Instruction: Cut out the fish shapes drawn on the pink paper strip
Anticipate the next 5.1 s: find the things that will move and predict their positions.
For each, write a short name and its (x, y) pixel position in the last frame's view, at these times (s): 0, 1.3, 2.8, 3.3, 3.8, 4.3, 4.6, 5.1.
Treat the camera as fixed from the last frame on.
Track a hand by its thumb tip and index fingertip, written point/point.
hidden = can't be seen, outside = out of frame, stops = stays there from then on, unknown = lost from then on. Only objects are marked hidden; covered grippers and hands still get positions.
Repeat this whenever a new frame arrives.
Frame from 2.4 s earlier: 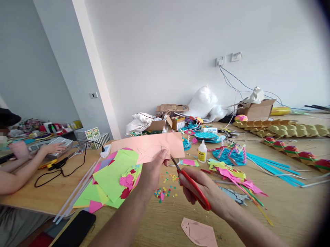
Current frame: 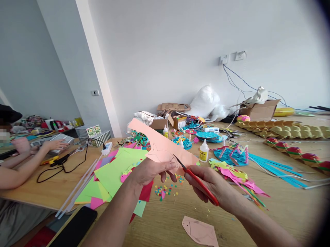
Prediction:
pink paper strip: (163, 143) (168, 143) (173, 143) (173, 142) (172, 140) (174, 144) (174, 143) (167, 136)
pink paper fish cutout: (165, 159) (169, 164) (172, 169) (173, 170) (174, 168) (177, 171) stops
left hand: (179, 164)/(174, 171) (174, 157)/(167, 167) (174, 158)/(169, 165) (174, 159)/(169, 165) (174, 154)/(171, 162) (176, 155)/(174, 162) (174, 154)/(172, 161) (176, 155)/(172, 162)

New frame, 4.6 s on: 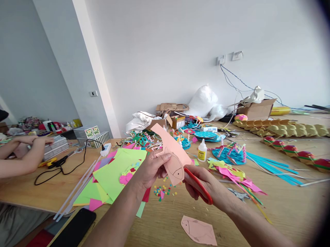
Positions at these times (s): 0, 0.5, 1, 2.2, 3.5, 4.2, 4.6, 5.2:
red-handled scissors: (194, 178) (195, 179) (196, 179) (194, 176) (193, 178) (199, 184) (203, 185) (238, 184)
pink paper strip: (172, 143) (165, 136) (173, 144) (175, 143) (175, 148) (182, 151) (189, 162) (185, 150)
pink paper fish cutout: (173, 168) (174, 170) (178, 172) (174, 176) (168, 182) (169, 185) (170, 188) (175, 176)
left hand: (172, 154)/(170, 161) (174, 155)/(170, 162) (177, 158)/(173, 164) (175, 157)/(174, 162) (173, 164)/(171, 169) (178, 169)/(173, 173) (181, 173)/(178, 177) (176, 161)/(175, 163)
right hand: (177, 172)/(188, 185) (178, 173)/(187, 186) (178, 172)/(185, 185) (178, 170)/(187, 183) (179, 174)/(191, 187) (187, 175)/(200, 196) (192, 174)/(202, 200) (223, 196)/(229, 193)

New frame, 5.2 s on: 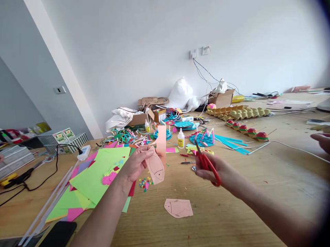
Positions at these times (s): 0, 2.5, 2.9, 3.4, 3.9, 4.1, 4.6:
red-handled scissors: (205, 161) (217, 162) (185, 147) (176, 141) (172, 149) (173, 150) (173, 154)
pink paper strip: (161, 140) hidden hidden hidden (228, 181) stops
pink paper fish cutout: (155, 166) (155, 146) (159, 145) (160, 156) (158, 155) (158, 154) (149, 151)
left hand: (155, 152)/(154, 154) (154, 145)/(147, 144) (158, 148)/(152, 144) (162, 151)/(164, 151) (160, 149)/(160, 147) (161, 150)/(161, 143) (154, 148)/(156, 149)
right hand: (193, 174)/(199, 170) (193, 175)/(193, 173) (170, 149)/(177, 147) (163, 148)/(172, 144) (161, 155)/(166, 151) (163, 155)/(168, 151) (162, 153)/(168, 157)

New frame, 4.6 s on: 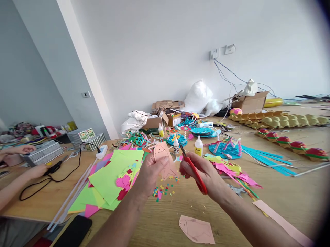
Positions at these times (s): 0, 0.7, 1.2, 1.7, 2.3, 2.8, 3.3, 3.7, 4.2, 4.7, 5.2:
red-handled scissors: (192, 167) (185, 174) (188, 178) stops
left hand: (171, 158)/(172, 158) (164, 154)/(165, 155) (164, 154)/(165, 156) (166, 154)/(166, 156) (165, 155)/(165, 162) (167, 156)/(168, 164) (163, 153)/(164, 158) (165, 154)/(165, 159) (167, 155)/(166, 159) (166, 153)/(166, 158) (168, 155)/(170, 157)
right hand: (179, 164)/(186, 170) (175, 167)/(184, 180) (173, 172)/(181, 185) (172, 172)/(182, 186) (172, 172)/(181, 183) (172, 169)/(181, 184) (173, 173)/(180, 183) (172, 171)/(177, 184) (173, 173)/(178, 185) (172, 172)/(179, 184) (171, 169)/(182, 184)

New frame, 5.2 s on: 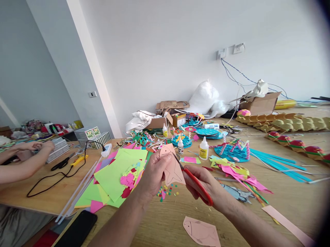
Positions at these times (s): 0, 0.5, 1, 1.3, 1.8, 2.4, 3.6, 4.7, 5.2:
pink paper fish cutout: (172, 165) (172, 166) (172, 167) (173, 167) (173, 170) (173, 170) (172, 174) (171, 176) (170, 179)
left hand: (174, 154)/(176, 157) (174, 155)/(175, 160) (174, 156)/(175, 160) (171, 153)/(171, 160) (172, 155)/(171, 162) (171, 154)/(171, 162) (171, 154)/(170, 162) (172, 155)/(171, 164) (173, 157)/(172, 166)

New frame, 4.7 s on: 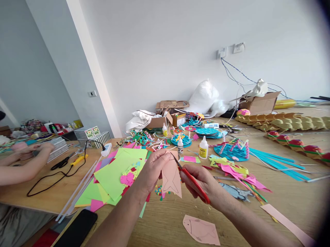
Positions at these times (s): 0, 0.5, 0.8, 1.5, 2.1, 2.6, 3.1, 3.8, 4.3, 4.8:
red-handled scissors: (191, 178) (192, 179) (191, 179) (192, 181) (225, 204) (213, 193) (228, 217) (231, 220) (230, 219) (246, 215)
pink paper fish cutout: (171, 175) (170, 178) (168, 179) (172, 184) (181, 197) (172, 186) (173, 195) (174, 206) (183, 207) (184, 207)
left hand: (172, 154)/(171, 163) (173, 156)/(172, 164) (172, 157)/(169, 165) (178, 162)/(177, 168) (194, 180)/(188, 180) (184, 172)/(181, 163) (188, 183)/(196, 177) (184, 195)/(202, 192) (199, 199)/(210, 190) (198, 197)/(196, 199)
right hand: (175, 171)/(186, 183) (175, 171)/(186, 184) (175, 172)/(185, 184) (178, 177)/(188, 187) (208, 189)/(219, 212) (197, 182)/(207, 207) (211, 201)/(228, 234) (216, 211)/(231, 224) (216, 220)/(231, 234) (239, 212)/(238, 234)

